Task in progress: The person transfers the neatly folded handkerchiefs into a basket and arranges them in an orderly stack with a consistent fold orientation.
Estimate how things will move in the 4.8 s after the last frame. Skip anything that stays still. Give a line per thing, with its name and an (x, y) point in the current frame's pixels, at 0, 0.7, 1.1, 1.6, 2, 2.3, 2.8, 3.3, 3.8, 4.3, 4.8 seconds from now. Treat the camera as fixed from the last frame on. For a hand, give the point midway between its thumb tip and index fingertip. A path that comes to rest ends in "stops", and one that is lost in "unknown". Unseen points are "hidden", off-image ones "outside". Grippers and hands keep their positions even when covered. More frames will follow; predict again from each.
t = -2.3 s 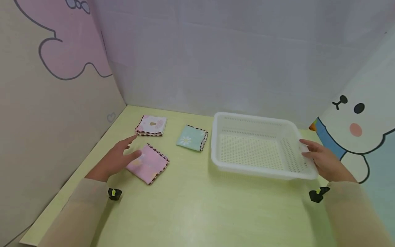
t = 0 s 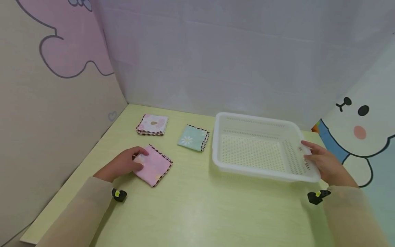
pink folded handkerchief: (153, 165) (154, 164) (161, 159) (171, 153) (181, 147) (187, 143) (195, 138) (204, 133) (216, 129) (226, 127) (237, 127)
left hand: (144, 161) (146, 157) (153, 153) (164, 148) (172, 143) (178, 139) (185, 134) (193, 129) (206, 125) (217, 120) (230, 121)

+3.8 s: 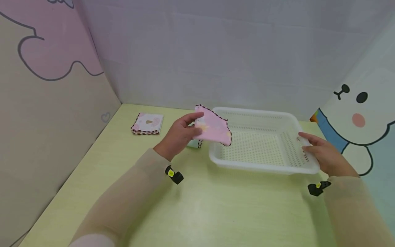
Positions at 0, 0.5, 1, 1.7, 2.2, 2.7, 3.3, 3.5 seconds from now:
pink folded handkerchief: (212, 126) (222, 124) (234, 123) (250, 120) (267, 120) (274, 133) (264, 141) (264, 144)
left hand: (201, 122) (213, 117) (226, 116) (245, 112) (261, 113) (270, 126) (261, 134) (257, 138)

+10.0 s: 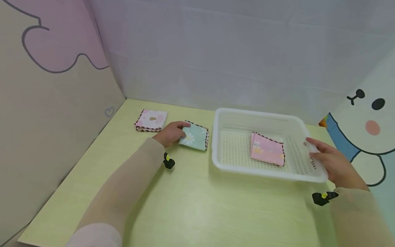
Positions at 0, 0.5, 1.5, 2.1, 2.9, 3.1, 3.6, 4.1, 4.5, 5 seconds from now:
mint green daisy handkerchief: (194, 136) (193, 133) (192, 130) (194, 127) (195, 127) (195, 127) (197, 126) (209, 126) (220, 128) (232, 128)
left hand: (187, 131) (186, 128) (185, 123) (186, 119) (187, 118) (187, 119) (188, 117) (201, 119) (213, 120) (225, 120)

